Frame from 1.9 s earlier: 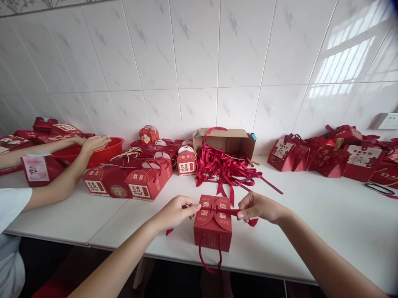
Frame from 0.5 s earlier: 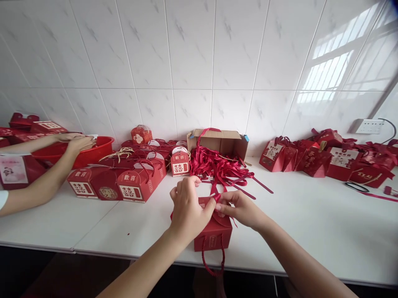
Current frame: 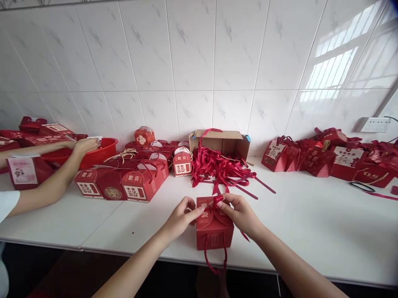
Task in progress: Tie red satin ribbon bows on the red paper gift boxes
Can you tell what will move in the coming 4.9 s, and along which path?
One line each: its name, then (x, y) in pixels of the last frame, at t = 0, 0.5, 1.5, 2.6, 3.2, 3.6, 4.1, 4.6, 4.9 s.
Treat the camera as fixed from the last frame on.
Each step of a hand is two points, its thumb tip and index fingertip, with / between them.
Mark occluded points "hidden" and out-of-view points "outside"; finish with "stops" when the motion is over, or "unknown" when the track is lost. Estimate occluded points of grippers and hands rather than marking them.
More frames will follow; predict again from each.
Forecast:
red gift box with rope handle: (214, 224) (215, 226) (214, 229) (210, 229) (209, 234) (211, 231) stops
red satin ribbon: (217, 202) (203, 201) (209, 203) (207, 201) (211, 215) (214, 217) (214, 223) stops
left hand: (203, 205)/(196, 210) (205, 193)/(196, 208) (208, 208)/(208, 207) (205, 203)/(204, 200) (200, 211)/(205, 213) (203, 210)/(208, 213) (200, 210)/(202, 214) (206, 208)/(205, 215) (209, 211)/(202, 221)
right hand: (216, 201)/(215, 209) (211, 203)/(207, 210) (212, 203)/(209, 203) (205, 203)/(206, 213) (225, 214)/(214, 214) (208, 198)/(208, 201) (221, 216)/(202, 222) (221, 216)/(206, 227) (220, 215)/(206, 227)

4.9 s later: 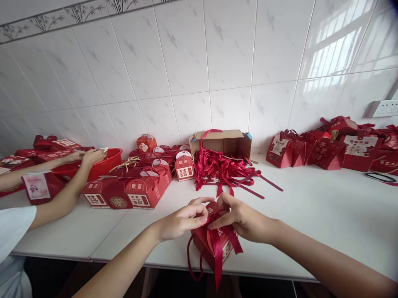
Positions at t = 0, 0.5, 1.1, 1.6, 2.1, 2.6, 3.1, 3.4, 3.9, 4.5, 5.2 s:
red gift box with rope handle: (213, 238) (214, 238) (215, 238) (219, 238) (220, 236) (222, 238) (221, 242) (222, 245) (227, 241) (227, 239) (258, 254)
red satin ribbon: (216, 232) (218, 232) (220, 229) (222, 220) (223, 216) (225, 213) (221, 219) (222, 220) (220, 219) (226, 217) (255, 236)
left hand: (210, 217)/(204, 227) (211, 218)/(205, 225) (218, 212)/(217, 216) (218, 220)/(216, 216) (219, 211)/(213, 216) (220, 215)/(205, 222) (216, 215)/(209, 218) (220, 218)/(217, 221) (223, 220)/(213, 228) (222, 213)/(211, 215) (189, 225)/(188, 218)
right hand: (222, 220)/(209, 233) (221, 222)/(208, 233) (222, 216)/(212, 231) (224, 205)/(231, 202) (225, 207)/(228, 211) (225, 199)/(231, 208) (230, 203)/(223, 214) (224, 215)/(225, 222) (227, 209)/(228, 221) (239, 205)/(236, 220) (274, 266)/(277, 207)

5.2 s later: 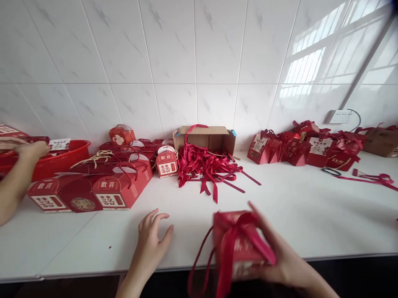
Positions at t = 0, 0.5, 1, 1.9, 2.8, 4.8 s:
red gift box with rope handle: (238, 247) (284, 163) stops
red satin ribbon: (235, 230) (289, 158) stops
red gift box with rope handle: (116, 191) (116, 191) (111, 193) (180, 195) (184, 188) (191, 191)
red satin ribbon: hidden hidden (216, 194) (248, 184) (223, 192) hidden
left hand: (170, 226)/(169, 219) (173, 227)/(172, 221) (121, 197)/(113, 189) (168, 203)/(183, 196) (177, 171)/(179, 174) (179, 186)/(184, 167)
right hand: (253, 258)/(257, 202) (254, 225)/(250, 211) (227, 202)/(216, 204) (241, 131)/(240, 134) (195, 169)/(207, 174) unknown

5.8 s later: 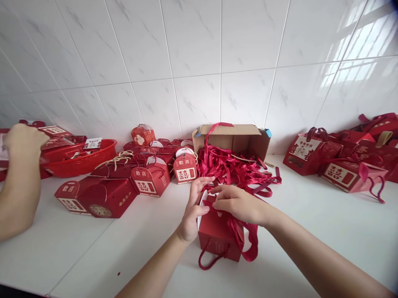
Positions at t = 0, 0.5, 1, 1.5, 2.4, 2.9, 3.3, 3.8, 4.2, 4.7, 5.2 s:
red gift box with rope handle: (220, 230) (220, 230) (221, 229) (223, 230) (227, 230) (228, 232) (233, 234) stops
red satin ribbon: (243, 230) (239, 227) (234, 203) (234, 207) (227, 207) (229, 214) (232, 218) (236, 215) (236, 214) (236, 219) (235, 219)
left hand: (206, 210)/(209, 181) (200, 190)/(200, 201) (194, 200)/(188, 203) unknown
right hand: (217, 206)/(224, 218) (211, 201)/(219, 215) (242, 184)/(239, 185) (249, 212)/(248, 216) (258, 211)/(250, 210) (252, 207)/(252, 223) (255, 221)/(261, 233) (257, 212)/(263, 222) (254, 210)/(259, 219) (252, 215)/(266, 227) (253, 217)/(268, 225)

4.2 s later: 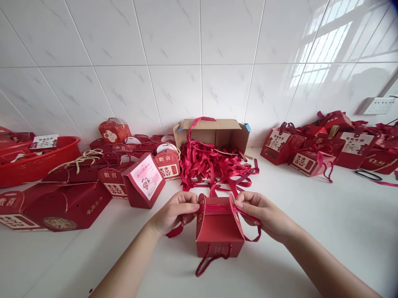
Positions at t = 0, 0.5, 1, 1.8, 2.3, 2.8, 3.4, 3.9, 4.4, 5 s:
red gift box with rope handle: (220, 228) (219, 228) (219, 229) (220, 232) (223, 243) (221, 239) (227, 259) (243, 296) outside outside
red satin ribbon: (219, 209) (219, 213) (218, 213) (218, 206) (223, 209) (220, 207) (223, 216) (255, 185) (260, 184) (266, 189)
left hand: (199, 207)/(189, 214) (199, 213)/(187, 217) (200, 217)/(190, 213) (186, 229)/(195, 210) (161, 195)/(169, 187) (156, 207)/(158, 206) (150, 181)/(152, 189) (213, 145)/(211, 145) (217, 140)/(215, 138) (225, 132)/(222, 133)
right hand: (236, 202)/(240, 210) (234, 207)/(247, 216) (235, 209)/(248, 214) (259, 212)/(253, 204) (272, 200)/(269, 185) (265, 202)/(267, 205) (279, 178)/(274, 181) (270, 146)/(256, 144) (274, 133)/(261, 136) (282, 141)/(268, 138)

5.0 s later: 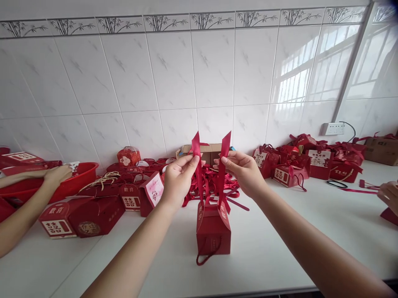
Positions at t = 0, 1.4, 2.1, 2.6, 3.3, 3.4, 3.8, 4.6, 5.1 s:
red satin ribbon: (220, 180) (207, 178) (213, 203) (212, 214) (210, 215) (210, 216) (212, 213) (215, 215) (223, 200)
left hand: (200, 156)/(202, 156) (203, 163)/(206, 161) (169, 190)/(170, 186) (185, 212)/(188, 207) (205, 214)/(205, 202) (206, 214)/(202, 199) (209, 214)/(201, 217) (204, 210)/(192, 220) (220, 215)/(216, 206)
right hand: (223, 159)/(221, 158) (219, 169)/(207, 169) (264, 196)/(260, 203) (255, 207)/(254, 194) (215, 227)/(215, 189) (216, 221)/(216, 191) (220, 211)/(232, 220) (228, 210)/(239, 219) (229, 197)/(230, 205)

